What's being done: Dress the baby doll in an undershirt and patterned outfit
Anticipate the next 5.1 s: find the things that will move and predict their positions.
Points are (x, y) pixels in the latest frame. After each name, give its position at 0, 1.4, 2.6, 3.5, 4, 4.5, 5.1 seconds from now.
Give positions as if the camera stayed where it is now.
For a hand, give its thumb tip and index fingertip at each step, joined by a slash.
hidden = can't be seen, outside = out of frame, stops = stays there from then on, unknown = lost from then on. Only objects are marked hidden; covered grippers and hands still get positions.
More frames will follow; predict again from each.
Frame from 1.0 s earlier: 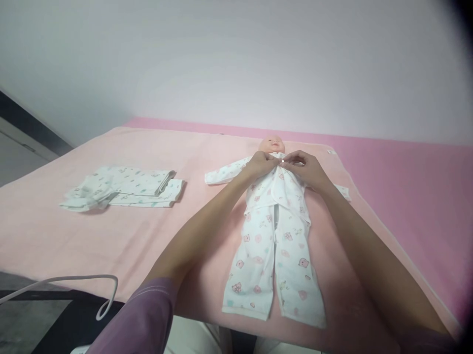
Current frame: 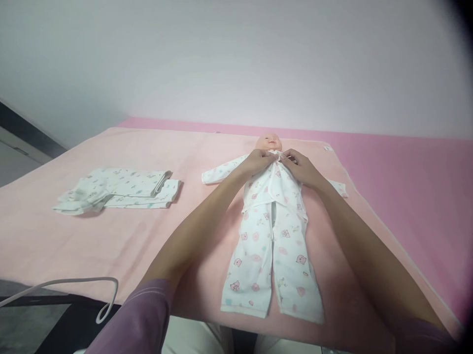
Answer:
left hand: (279, 157)/(269, 164) (271, 147)/(274, 148) (272, 155)/(271, 153) (273, 155)/(269, 154) (273, 154)/(273, 155) (273, 152)/(274, 153) (271, 152)/(270, 150)
right hand: (278, 156)/(280, 162) (273, 148)/(278, 147) (271, 154)/(276, 155) stops

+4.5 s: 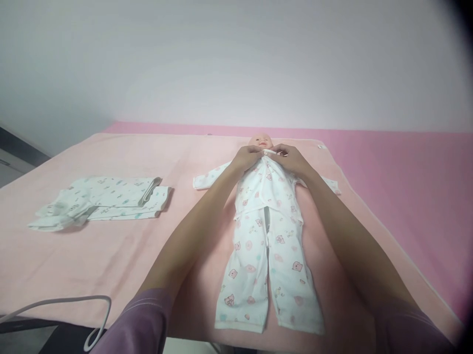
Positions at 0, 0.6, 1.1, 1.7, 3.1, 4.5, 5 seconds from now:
left hand: (266, 153)/(266, 154) (264, 154)/(263, 151) (263, 152)/(259, 152) (264, 163)/(262, 153) unknown
right hand: (266, 155)/(268, 154) (265, 154)/(267, 154) (264, 152)/(267, 154) (265, 154)/(266, 155) (332, 178)/(331, 178) (318, 222)/(309, 207) (264, 333)/(265, 337)

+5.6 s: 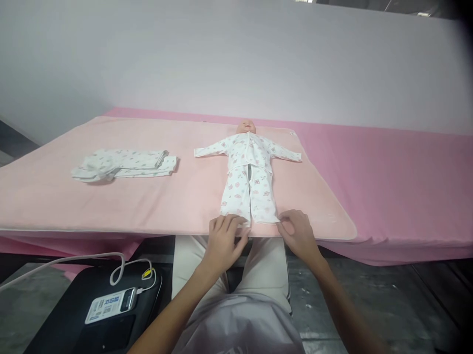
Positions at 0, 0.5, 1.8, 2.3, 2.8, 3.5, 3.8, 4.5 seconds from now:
right hand: (280, 223)/(280, 222) (284, 226)/(283, 223) (251, 148)/(257, 144) (245, 154)/(247, 143) (250, 149)/(250, 142) (258, 147)/(254, 144) stops

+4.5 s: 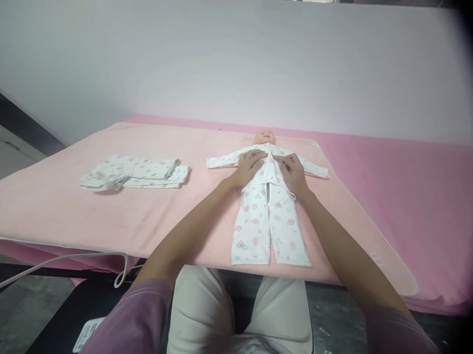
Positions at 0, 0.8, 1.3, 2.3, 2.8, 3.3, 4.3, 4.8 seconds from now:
left hand: (262, 160)/(268, 156) (258, 171)/(265, 158) (245, 197)/(241, 192) (247, 191)/(233, 196) (258, 215)/(261, 214) (259, 213)/(268, 208) (273, 156)/(258, 160) (271, 159)/(263, 163)
right hand: (281, 163)/(273, 157) (287, 169)/(285, 165) (291, 196)/(300, 200) (289, 208)/(303, 214) (283, 217)/(281, 216) (283, 214)/(277, 209) (274, 155)/(275, 164) (271, 158)/(275, 163)

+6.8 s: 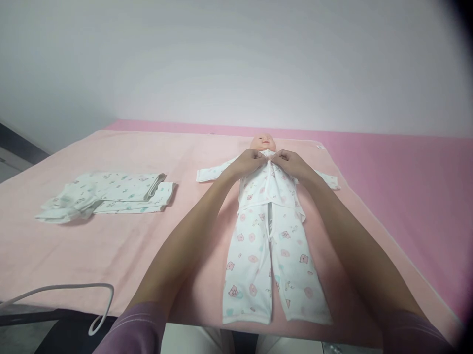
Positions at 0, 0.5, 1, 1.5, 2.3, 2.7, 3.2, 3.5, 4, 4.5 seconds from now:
left hand: (271, 160)/(256, 165) (271, 159)/(259, 164) (268, 152)/(260, 158) (268, 151)/(263, 157) (269, 151)/(266, 155) (268, 151)/(264, 157) (268, 152)/(260, 157) stops
right hand: (270, 159)/(274, 163) (274, 161)/(272, 162) (269, 150)/(271, 152) (270, 150)/(270, 153) (268, 151)/(271, 154) (268, 150)/(271, 157) (268, 152)/(271, 155) (269, 151)/(271, 154) (265, 152)/(269, 155) (265, 153)/(269, 156)

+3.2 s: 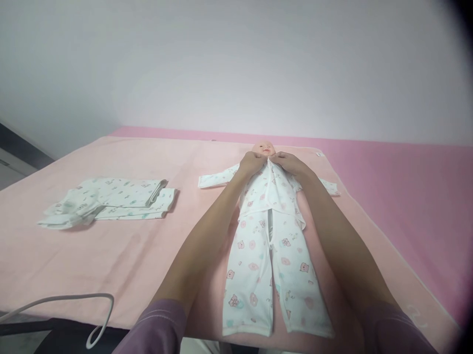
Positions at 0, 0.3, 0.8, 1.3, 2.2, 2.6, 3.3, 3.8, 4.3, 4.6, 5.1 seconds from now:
white patterned baby shirt: (270, 188) (270, 188) (270, 188) (271, 187) (269, 188) (268, 181) (238, 182) (236, 174) stops
white patterned baby pants: (272, 262) (272, 262) (272, 262) (272, 262) (272, 262) (272, 262) (272, 262) (277, 267) (280, 280) (281, 289) (283, 311)
left hand: (268, 159)/(260, 164) (267, 159)/(261, 165) (267, 159)/(260, 164) (267, 157)/(261, 165) (268, 158)/(264, 162) (263, 212)/(260, 198) (232, 188)/(229, 182) (262, 203)/(251, 192) (265, 231)/(251, 213) (264, 256)/(252, 221) (265, 292)/(253, 239)
right hand: (268, 159)/(271, 162) (269, 158)/(271, 161) (266, 159)/(269, 162) (265, 160)/(269, 163) (273, 158)/(273, 159) (282, 212)/(286, 203) (307, 193)/(308, 184) (278, 203)/(292, 195) (284, 236)/(293, 217) (289, 260)/(291, 222) (301, 297)/(291, 237)

